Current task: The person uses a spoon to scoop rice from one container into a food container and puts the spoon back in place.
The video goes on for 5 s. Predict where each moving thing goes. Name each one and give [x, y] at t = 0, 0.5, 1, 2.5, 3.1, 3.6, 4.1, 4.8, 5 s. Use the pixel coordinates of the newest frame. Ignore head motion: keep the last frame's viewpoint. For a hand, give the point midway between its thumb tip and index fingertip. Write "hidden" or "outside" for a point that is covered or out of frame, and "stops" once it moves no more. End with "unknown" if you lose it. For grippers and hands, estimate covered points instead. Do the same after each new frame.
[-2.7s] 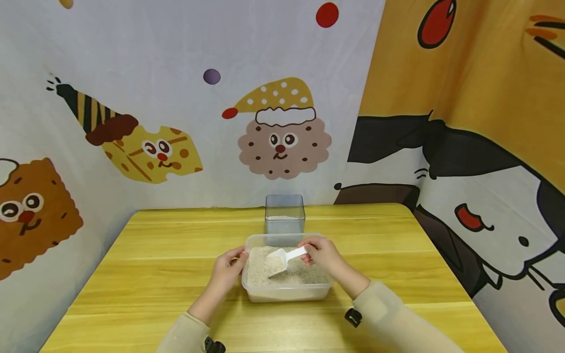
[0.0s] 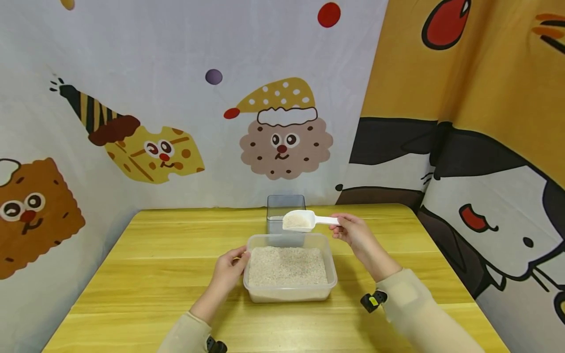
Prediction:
white plastic scoop: [306, 221] [310, 209] [315, 206] [307, 206] [305, 222] [300, 243] [301, 251] [299, 254] [295, 251]
right hand: [336, 218] [340, 206] [343, 202] [330, 201] [334, 215] [321, 230] [315, 240] stops

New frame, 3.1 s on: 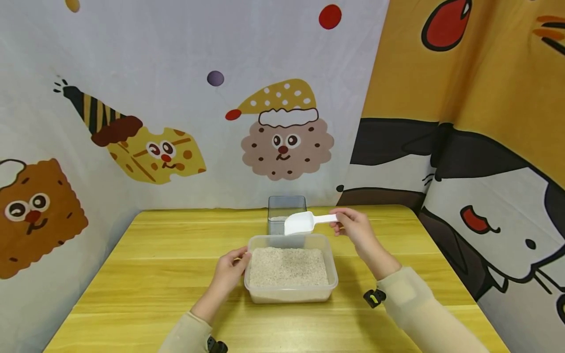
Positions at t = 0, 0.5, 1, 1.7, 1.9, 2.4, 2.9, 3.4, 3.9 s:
white plastic scoop: [306, 222] [301, 242] [302, 249] [300, 253] [297, 250] [285, 255] [282, 255] [281, 254] [287, 243]
right hand: [335, 214] [322, 229] [316, 239] [315, 244] [312, 240] [305, 246] [302, 246] [302, 245] [313, 237]

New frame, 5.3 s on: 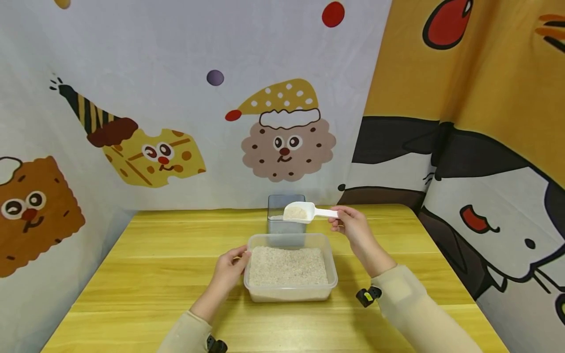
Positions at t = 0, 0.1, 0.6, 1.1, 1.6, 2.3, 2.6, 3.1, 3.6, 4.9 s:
white plastic scoop: [306, 212] [308, 210] [312, 204] [311, 203] [307, 204] [306, 206] [304, 218] [312, 244] [316, 254] [306, 266]
right hand: [336, 211] [337, 209] [339, 202] [333, 197] [320, 203] [332, 200] [331, 210] [326, 234] [325, 248] [329, 254]

